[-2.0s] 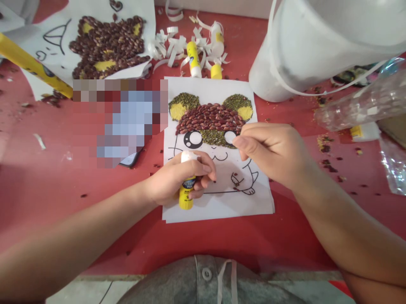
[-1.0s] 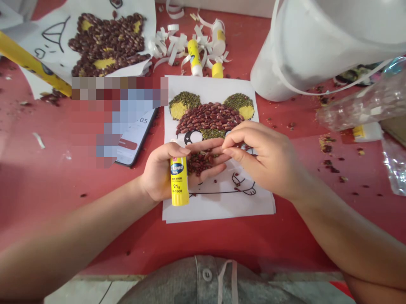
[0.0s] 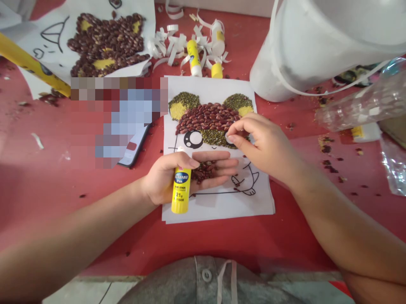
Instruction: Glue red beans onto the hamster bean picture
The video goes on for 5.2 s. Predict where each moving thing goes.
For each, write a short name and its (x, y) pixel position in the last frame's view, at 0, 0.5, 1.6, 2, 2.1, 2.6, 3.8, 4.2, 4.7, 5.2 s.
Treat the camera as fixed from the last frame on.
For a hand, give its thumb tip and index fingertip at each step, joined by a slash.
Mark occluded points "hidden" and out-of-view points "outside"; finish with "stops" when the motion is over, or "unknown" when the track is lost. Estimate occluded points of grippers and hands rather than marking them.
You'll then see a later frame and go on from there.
yellow glue stick with exposed white tip: (181, 182) (192, 189) stops
small bean: (226, 138) (210, 163) (211, 171) (209, 169) (208, 169) (209, 167) (211, 165) (209, 166) (222, 152) (223, 146)
left hand: (198, 165)/(232, 156) (228, 196)/(219, 202) (226, 190)/(216, 197) (225, 192)/(216, 195) (225, 191)/(216, 195) (221, 191)/(216, 195) (222, 189)/(217, 193) stops
right hand: (233, 135)/(232, 141) (212, 160)/(212, 167) (214, 170)/(216, 179) (212, 169)/(213, 176) (212, 169)/(213, 176) (214, 166)/(214, 173) (216, 162)/(217, 172) (216, 162)/(214, 172) (228, 149)/(227, 158) (227, 144)/(225, 151)

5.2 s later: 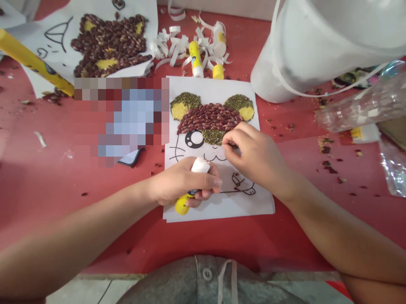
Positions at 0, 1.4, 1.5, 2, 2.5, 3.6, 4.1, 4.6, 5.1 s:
yellow glue stick with exposed white tip: (193, 184) (180, 176) (180, 176) (179, 176) (183, 177) (199, 180) (201, 185) stops
small bean: hidden hidden hidden hidden hidden (207, 162) (209, 168) (210, 168) (211, 171)
left hand: (225, 187)/(216, 191) (198, 151)/(215, 148) (194, 148)/(219, 143) (191, 146)/(222, 140) (197, 154)/(222, 146) (229, 188)/(213, 194) (230, 200)/(218, 198) (230, 196)/(215, 199) (230, 199)/(213, 199)
right hand: (228, 144)/(226, 151) (257, 118)/(252, 142) (266, 120)/(258, 152) (226, 155)/(219, 157) (222, 156)/(223, 163) (209, 156)/(208, 164) (209, 163)/(210, 170) (209, 163)/(214, 173) (213, 164)/(217, 177)

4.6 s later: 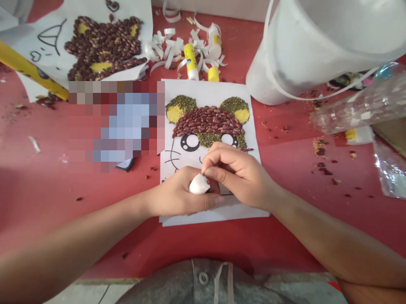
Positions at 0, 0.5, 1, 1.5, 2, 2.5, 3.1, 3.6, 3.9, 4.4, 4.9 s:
yellow glue stick with exposed white tip: (197, 189) (198, 191) (198, 191) (198, 191) (196, 192) (195, 194) (185, 191) (176, 182) (175, 184) (183, 188) (191, 187)
small bean: (204, 174) (205, 176) (207, 178) (220, 153) (212, 150) hidden hidden hidden hidden hidden hidden
single red bean: hidden hidden hidden hidden hidden hidden hidden hidden hidden (209, 155) (204, 166)
left hand: (224, 201)/(209, 205) (224, 205)/(207, 205) (224, 207)/(208, 208) (225, 211)/(212, 208) (225, 213)/(212, 209) (225, 212)/(210, 209) (217, 190)/(206, 195) (191, 164)/(212, 151) (189, 166)/(214, 149) (206, 176)/(221, 159) (224, 191)/(204, 198)
right hand: (203, 168)/(208, 178) (207, 170)/(211, 183) (209, 174)/(212, 185) (219, 149)/(222, 157) (217, 147)/(214, 153) (219, 146)/(218, 147) (219, 141)/(223, 145) (222, 144)/(224, 155) (214, 160)/(208, 163) (214, 154)/(211, 160) (205, 164)/(204, 168)

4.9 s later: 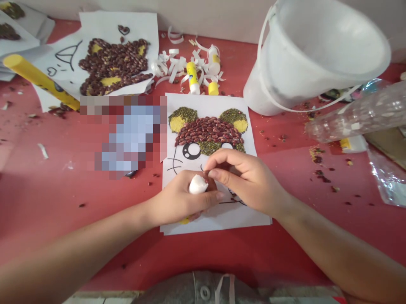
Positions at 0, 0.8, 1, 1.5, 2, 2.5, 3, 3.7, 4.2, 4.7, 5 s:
yellow glue stick with exposed white tip: (194, 193) (202, 198) (202, 198) (196, 198) (197, 199) (196, 199) (192, 198) (187, 191) (191, 196) stops
single red bean: (207, 172) (205, 183) (205, 184) (207, 183) (205, 186) (210, 191) (221, 170) (215, 174) (217, 160) (214, 159) (213, 160)
left hand: (226, 197)/(206, 204) (227, 213)/(207, 212) (227, 216)/(206, 214) (225, 210)/(209, 215) (224, 211)/(209, 215) (225, 212)/(207, 216) (227, 204)/(212, 208) (214, 183)/(214, 188) (216, 200)/(214, 207) (219, 201)/(215, 206) (219, 198)/(214, 204)
right hand: (208, 171)/(206, 174) (209, 179)/(208, 187) (208, 178)/(207, 186) (208, 178)/(210, 185) (211, 181)/(210, 189) (211, 188)/(214, 195) (219, 167)/(221, 169) (217, 170)/(218, 174) (220, 161)/(218, 164) (222, 158)/(215, 160) (228, 163)/(213, 162)

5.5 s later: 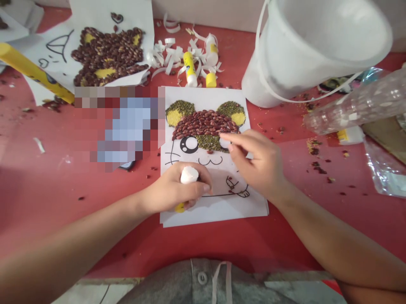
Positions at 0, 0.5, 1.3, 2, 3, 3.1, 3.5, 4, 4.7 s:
yellow glue stick with exposed white tip: (186, 187) (182, 181) (184, 182) (186, 186) (184, 186) (182, 183) (177, 182) (172, 184) (168, 172)
handful of red beans: hidden hidden hidden hidden (194, 175) (194, 171) (197, 171) (195, 167) (185, 160)
left hand: (211, 189)/(206, 192) (202, 173)/(202, 175) (210, 171)/(200, 180) (217, 183)/(203, 188) (202, 163)/(199, 171) (197, 159)/(203, 163) (183, 155)/(214, 150) (180, 153)/(219, 141) (174, 140)/(197, 134)
right hand: (232, 145)/(221, 143) (239, 137)/(232, 152) (299, 101)/(261, 132) (292, 109)/(255, 136) (225, 161)/(217, 166) (225, 159)/(217, 164) (219, 166)/(213, 173) (226, 143)/(215, 152) (232, 142)/(222, 145)

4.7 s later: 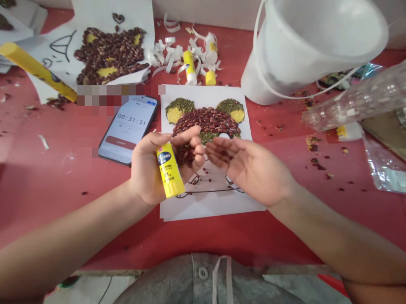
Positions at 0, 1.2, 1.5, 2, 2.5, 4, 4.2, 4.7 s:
yellow glue stick with exposed white tip: (168, 165) (179, 182) (175, 172) (186, 179) (191, 180) (197, 185) stops
handful of red beans: (185, 155) (200, 169) (196, 160) (198, 174) hidden hidden hidden hidden
small bean: hidden hidden (220, 146) (216, 149) (204, 164) (203, 175) stops
left hand: (174, 135)/(196, 129) (188, 156)/(207, 154) (185, 146)/(216, 142) (211, 162)/(211, 167) (223, 183)/(204, 188) (204, 195)/(200, 197) (204, 196)/(198, 196) (203, 194)/(204, 197)
right hand: (230, 137)/(220, 141) (216, 159)/(214, 165) (227, 146)/(223, 153) (219, 146)/(218, 153) (205, 160)/(208, 169) (210, 173)/(206, 181) (211, 176)/(204, 184) (214, 180)/(203, 186)

